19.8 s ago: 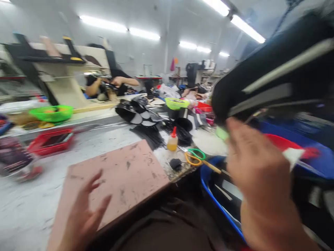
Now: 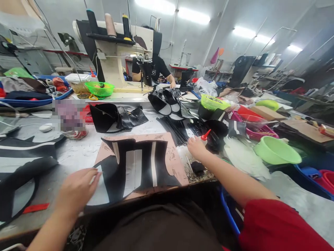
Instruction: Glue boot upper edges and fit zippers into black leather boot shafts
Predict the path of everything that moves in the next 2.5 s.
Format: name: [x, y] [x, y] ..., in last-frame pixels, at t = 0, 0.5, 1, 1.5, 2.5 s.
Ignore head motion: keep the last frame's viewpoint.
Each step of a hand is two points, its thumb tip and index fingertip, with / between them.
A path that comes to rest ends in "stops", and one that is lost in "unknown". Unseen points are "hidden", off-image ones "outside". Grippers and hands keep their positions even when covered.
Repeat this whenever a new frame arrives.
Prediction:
black boot upper with white strips: [130, 169] [125, 169] [123, 170] [120, 165] [119, 165]
white toe reinforcement piece: [98, 190] [87, 182] [87, 184] [88, 172] [88, 172]
glue bottle with red nozzle: [200, 143] [216, 133] [199, 152] [189, 142] [182, 140]
left hand: [103, 175]/[104, 176] [153, 172]/[155, 168] [155, 178]/[159, 164] [155, 177]/[161, 161] [155, 176]/[161, 161]
right hand: [191, 147]/[188, 148] [213, 133]/[214, 123] [194, 149]/[204, 138] [190, 139]/[188, 139] [180, 141]/[187, 137]

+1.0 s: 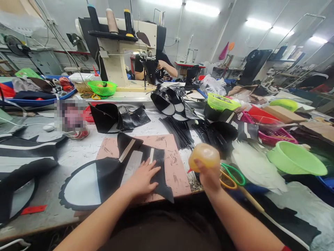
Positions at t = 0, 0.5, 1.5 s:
white toe reinforcement piece: [83, 186] [85, 173] [85, 173]
glue bottle with red nozzle: [204, 158] [193, 144] [185, 142]
right hand: [198, 155]/[210, 142] [194, 142]/[192, 141] [182, 143]/[190, 138]

